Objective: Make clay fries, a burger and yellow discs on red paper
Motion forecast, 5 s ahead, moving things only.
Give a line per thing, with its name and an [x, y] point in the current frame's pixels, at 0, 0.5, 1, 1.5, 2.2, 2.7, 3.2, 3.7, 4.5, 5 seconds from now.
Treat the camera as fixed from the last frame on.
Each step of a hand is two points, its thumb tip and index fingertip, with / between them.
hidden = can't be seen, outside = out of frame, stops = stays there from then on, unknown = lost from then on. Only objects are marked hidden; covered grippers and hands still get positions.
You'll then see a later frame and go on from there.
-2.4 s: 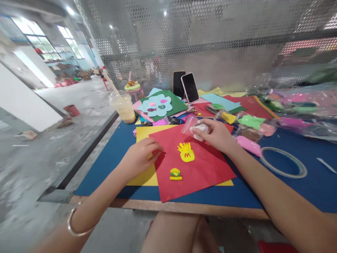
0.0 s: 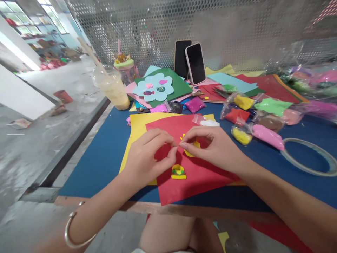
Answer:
left hand: [174, 146]/[174, 150] [172, 149]/[174, 151] [171, 149]/[172, 151] [175, 149]/[175, 150] [171, 151]/[173, 154] [173, 164]/[175, 164] [170, 165]/[174, 165] [168, 167]/[175, 165] [172, 167]/[174, 166] [173, 163]/[175, 165]
right hand: [182, 146]/[181, 148] [184, 146]/[182, 147] [185, 148]/[180, 148] [180, 150]/[179, 152] [185, 146]/[184, 148] [187, 145]/[184, 146] [187, 145]/[184, 145] [184, 146]/[185, 149] [185, 145]/[187, 148] [186, 145]/[188, 148]

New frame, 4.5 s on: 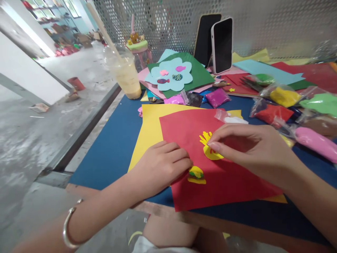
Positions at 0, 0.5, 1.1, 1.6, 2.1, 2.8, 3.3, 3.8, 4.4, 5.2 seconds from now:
left hand: [189, 168]/[190, 166] [191, 164]/[192, 166] [189, 164]/[193, 165] [190, 155]/[196, 153] [202, 154]/[202, 151] [181, 152]/[186, 151] [186, 167]/[198, 168] [190, 172]/[203, 171] [179, 156]/[189, 154] [183, 160]/[192, 160]
right hand: [210, 145]/[212, 148] [211, 145]/[212, 148] [211, 145]/[211, 149] [207, 149]/[208, 151] [206, 153]/[205, 155] [212, 168]/[204, 174] [213, 167]/[207, 174] [236, 126]/[232, 130] [208, 160]/[202, 163] [210, 167]/[196, 170]

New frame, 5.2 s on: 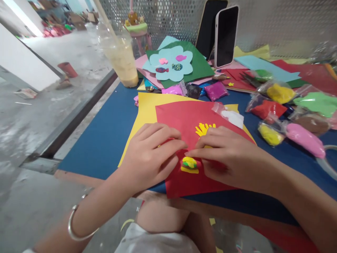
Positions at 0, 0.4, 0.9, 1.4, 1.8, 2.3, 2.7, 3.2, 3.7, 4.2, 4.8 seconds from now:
left hand: [177, 148]/[186, 150] [178, 153]/[187, 154] [180, 157]/[191, 159] [200, 114]/[204, 117] [205, 109]/[211, 108] [207, 110]/[213, 111] [211, 110]/[213, 110] [216, 112]/[214, 113] [215, 97]/[212, 103] [205, 122]/[192, 124] [191, 159]/[189, 160]
right hand: [203, 157]/[189, 160] [208, 145]/[195, 144] [226, 116]/[221, 109] [223, 118]/[220, 108] [223, 116]/[217, 102] [223, 114]/[218, 101] [225, 113]/[219, 100] stops

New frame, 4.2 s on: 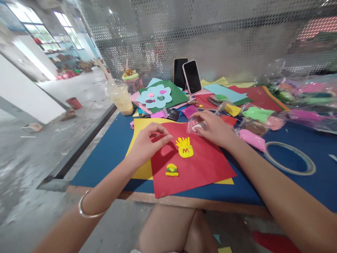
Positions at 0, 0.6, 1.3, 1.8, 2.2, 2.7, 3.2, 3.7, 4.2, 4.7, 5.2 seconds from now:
small clear bag of white clay: [196, 126] [197, 127] [196, 127] [196, 127] [197, 127] [196, 127] [197, 127] [193, 121] [189, 127] [188, 132] [189, 127]
left hand: [174, 136]/[168, 138] [171, 163]/[170, 164] [168, 161]/[174, 164] [163, 161]/[174, 164] [162, 162]/[172, 166] [160, 162]/[171, 166] [160, 160]/[170, 165] [181, 125]/[185, 124] [179, 128]/[180, 129] [181, 131]/[180, 133] [179, 126]/[179, 127]
right hand: [198, 127]/[190, 120] [198, 128]/[191, 119] [196, 128]/[189, 119] [196, 128]/[189, 120] [196, 128]/[189, 120] [195, 128]/[189, 120] [196, 128]/[189, 119] [195, 121]/[189, 111] [188, 127]/[184, 116] [187, 130]/[183, 116] [190, 126]/[188, 111]

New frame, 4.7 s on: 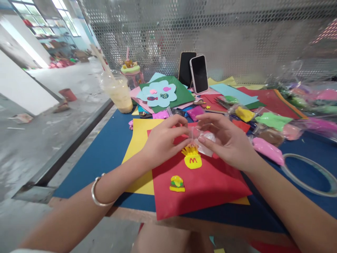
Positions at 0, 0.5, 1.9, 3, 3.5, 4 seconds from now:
small clear bag of white clay: [203, 141] [205, 136] [208, 132] stops
left hand: [191, 138]/[190, 140] [189, 133]/[190, 134] [176, 172]/[183, 174] [176, 175]/[186, 176] [173, 175]/[186, 175] [169, 172]/[184, 176]
right hand: [199, 138]/[196, 120] [203, 133]/[202, 114] [206, 126]/[205, 109] [207, 128]/[204, 111] stops

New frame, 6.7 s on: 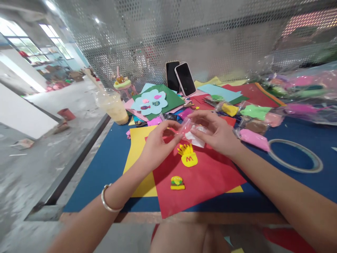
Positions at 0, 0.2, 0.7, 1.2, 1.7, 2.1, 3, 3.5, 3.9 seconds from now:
small clear bag of white clay: [193, 133] [191, 136] [191, 141] [191, 143] [190, 143] [191, 139] [194, 134] stops
left hand: [183, 134]/[181, 128] [179, 135]/[179, 132] [176, 140]/[182, 143] [179, 146]/[179, 147] [179, 146]/[181, 148] [177, 136]/[176, 138] [182, 152]/[182, 155] [178, 169]/[185, 172] [175, 172]/[187, 175]
right hand: [192, 130]/[189, 119] [188, 134]/[185, 122] [188, 138]/[183, 126] [188, 143]/[181, 130] [187, 143]/[181, 132] [189, 139]/[184, 127] [192, 132]/[189, 120] [190, 132]/[187, 120] [191, 133]/[186, 122]

